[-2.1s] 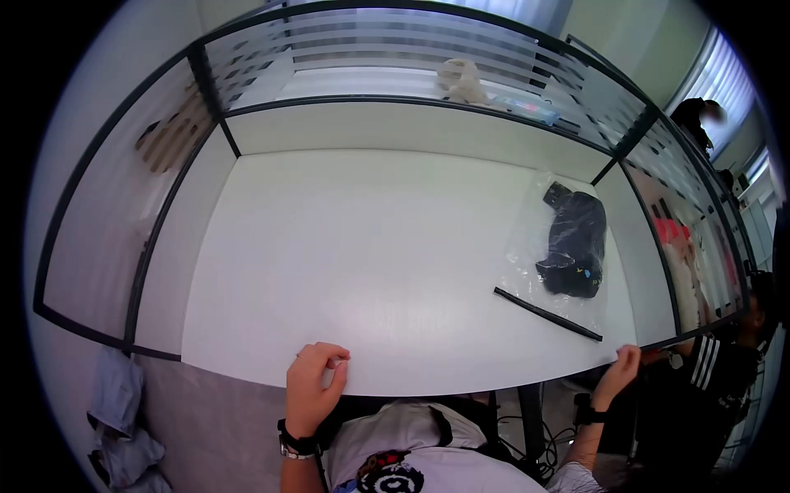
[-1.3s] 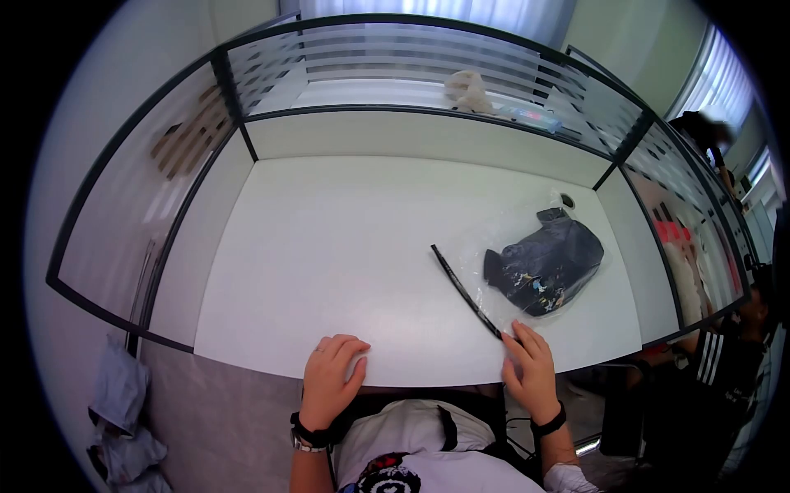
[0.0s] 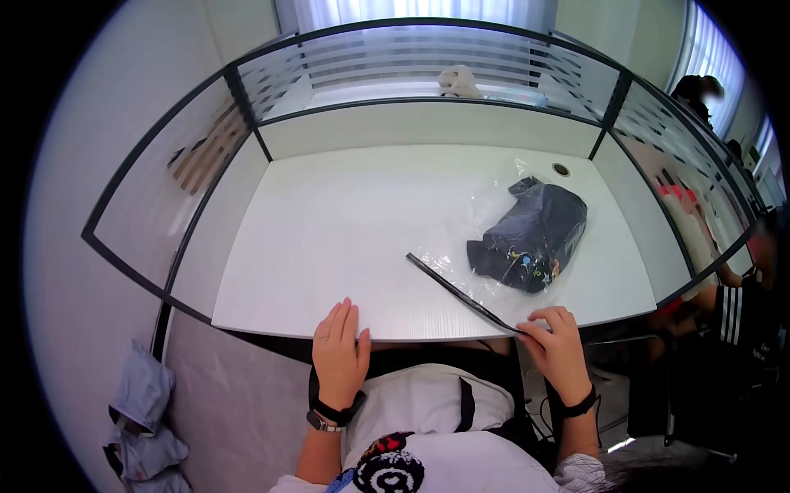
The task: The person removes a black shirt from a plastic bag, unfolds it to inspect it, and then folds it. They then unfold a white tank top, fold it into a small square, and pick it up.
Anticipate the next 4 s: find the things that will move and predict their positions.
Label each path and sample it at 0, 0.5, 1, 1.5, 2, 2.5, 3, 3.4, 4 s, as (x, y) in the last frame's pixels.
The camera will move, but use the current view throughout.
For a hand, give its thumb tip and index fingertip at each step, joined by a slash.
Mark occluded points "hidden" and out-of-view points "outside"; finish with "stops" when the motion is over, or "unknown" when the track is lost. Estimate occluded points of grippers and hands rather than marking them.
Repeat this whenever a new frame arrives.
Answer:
black shirt with colorful print: (533, 237) (529, 235) (515, 240) (497, 268) (498, 271) (472, 278) (454, 277) (421, 276) (378, 284)
clear plastic zip bag: (512, 250) (505, 245) (490, 243) (467, 275) (466, 279) (451, 279) (457, 279) (471, 278) (507, 278)
left hand: (364, 329)/(353, 305) (358, 318)/(358, 305) (418, 321)/(431, 295) (455, 327)/(452, 271) (454, 324)/(445, 260) (424, 325)/(422, 267) (396, 300)/(393, 268) (351, 296)/(348, 267) (322, 291)/(310, 266)
right hand: (527, 335)/(526, 323) (508, 319)/(517, 317) (482, 323)/(489, 320) (515, 286)/(516, 269) (565, 248)/(563, 238) (553, 255)/(543, 248) (562, 266)/(563, 272) (574, 263)/(575, 266) (605, 261)/(604, 264)

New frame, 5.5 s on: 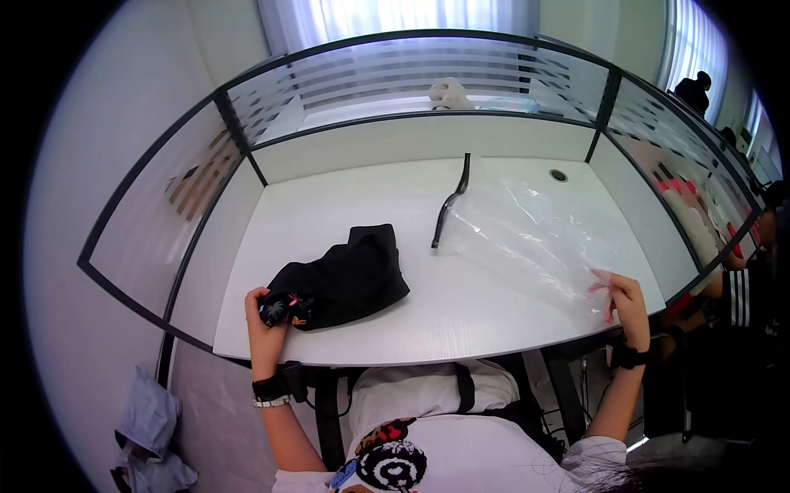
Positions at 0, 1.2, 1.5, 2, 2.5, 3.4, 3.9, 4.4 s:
black shirt with colorful print: (343, 283) (344, 283) (344, 283) (353, 283) (426, 304) (421, 307) stops
clear plastic zip bag: (525, 240) (705, 225) (686, 192) stops
left hand: (286, 312)/(269, 291) (287, 314)/(269, 290) (288, 313)/(269, 291) (295, 316)/(280, 293) (358, 331)/(361, 292) (350, 295)/(355, 278) (337, 275)/(322, 279) (328, 301)/(326, 287)
right hand: (610, 280)/(593, 270) (719, 289)/(721, 279) (734, 269)/(728, 254) (676, 270)/(674, 267) (509, 321)/(494, 281) (487, 294)/(480, 278) (512, 279)/(517, 272) (515, 309)/(512, 292)

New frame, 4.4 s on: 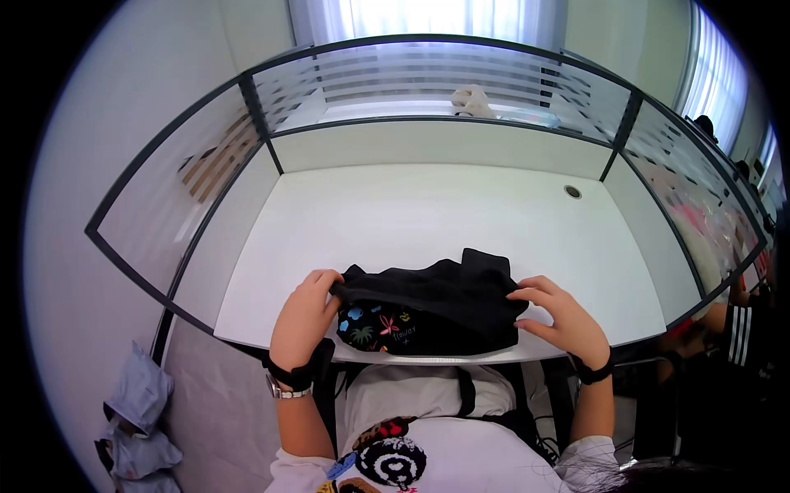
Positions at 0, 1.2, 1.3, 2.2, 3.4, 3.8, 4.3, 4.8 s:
black shirt with colorful print: (428, 308) (303, 215) (318, 194) (410, 147) (432, 283) (430, 284) (433, 284) (430, 276)
left hand: (337, 294)/(337, 280) (126, 49)/(179, 20) unknown
right hand: (521, 319)/(520, 302) (710, 63)/(657, 34) unknown

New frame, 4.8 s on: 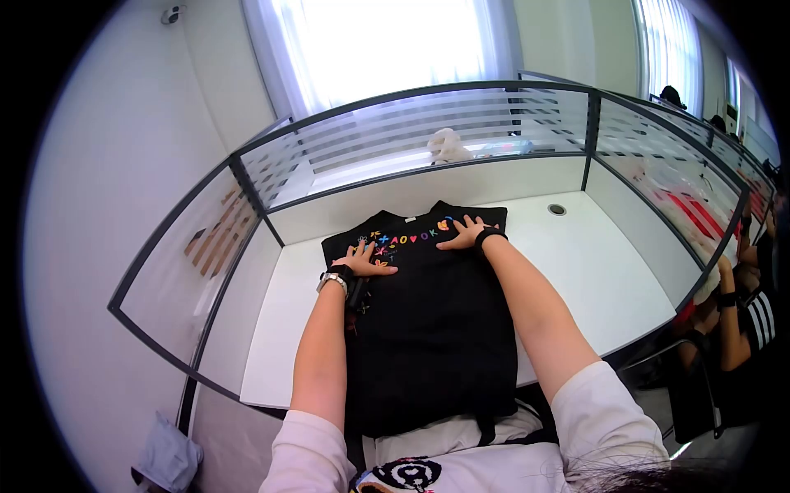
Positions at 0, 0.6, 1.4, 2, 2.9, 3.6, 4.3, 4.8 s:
fluffy beige scarf: hidden (723, 159) (723, 159) (504, 211) (538, 196) (572, 213) stops

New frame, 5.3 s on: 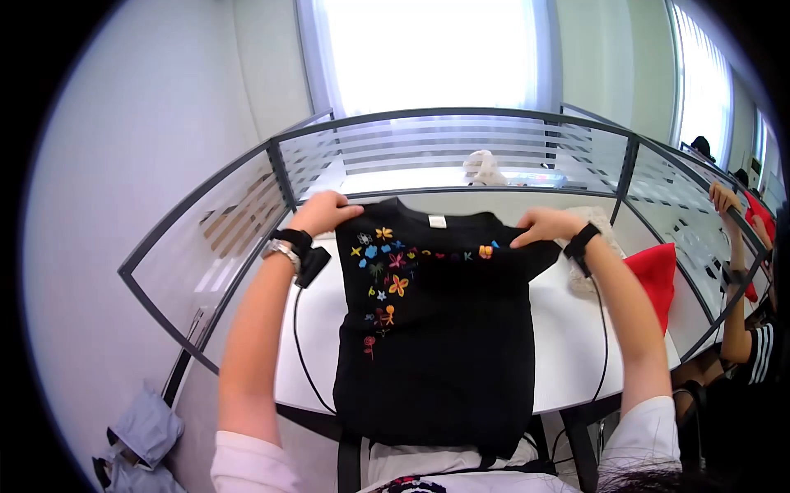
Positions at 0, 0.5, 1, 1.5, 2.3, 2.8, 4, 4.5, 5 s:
black shirt with colorful print: (438, 323) (537, 429) (464, 327) (463, 324) (485, 383) (499, 389) (478, 260) (411, 256) (455, 319)
left hand: (361, 206)/(341, 215) (315, 128)/(317, 135) (299, 133)/(293, 137) (250, 111)/(283, 114) (325, 149)/(336, 140) (362, 147)/(363, 150) (322, 26)/(356, 15) (351, 97)/(359, 88) (412, 268)/(398, 267)
right hand: (513, 243)/(531, 239) (621, 145)/(607, 129) (642, 95)/(634, 83) (657, 92)/(631, 73) (645, 98)/(623, 83) (646, 113)/(628, 99) unknown

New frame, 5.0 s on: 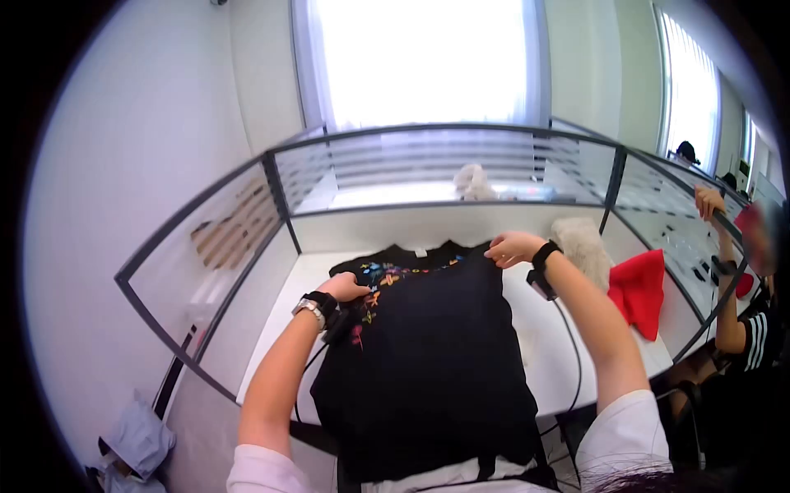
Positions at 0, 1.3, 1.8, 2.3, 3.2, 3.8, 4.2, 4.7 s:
black shirt with colorful print: (426, 351) (436, 350) (433, 299) (435, 306) (439, 324) (438, 327) (431, 325) (450, 305)
left hand: (369, 289)/(354, 289) (365, 397)/(353, 409) (330, 236)/(339, 233) (330, 338)/(340, 333) (359, 347)/(372, 352) (372, 324)/(384, 331) (339, 302)/(349, 298) (262, 273)/(275, 250)
right hand: (484, 251)/(490, 250) (511, 376)/(511, 383) (524, 210)/(525, 222) (528, 313)/(516, 315) (518, 307)/(506, 317) (500, 291)/(490, 297) (506, 277)/(496, 269) (565, 237)/(548, 223)

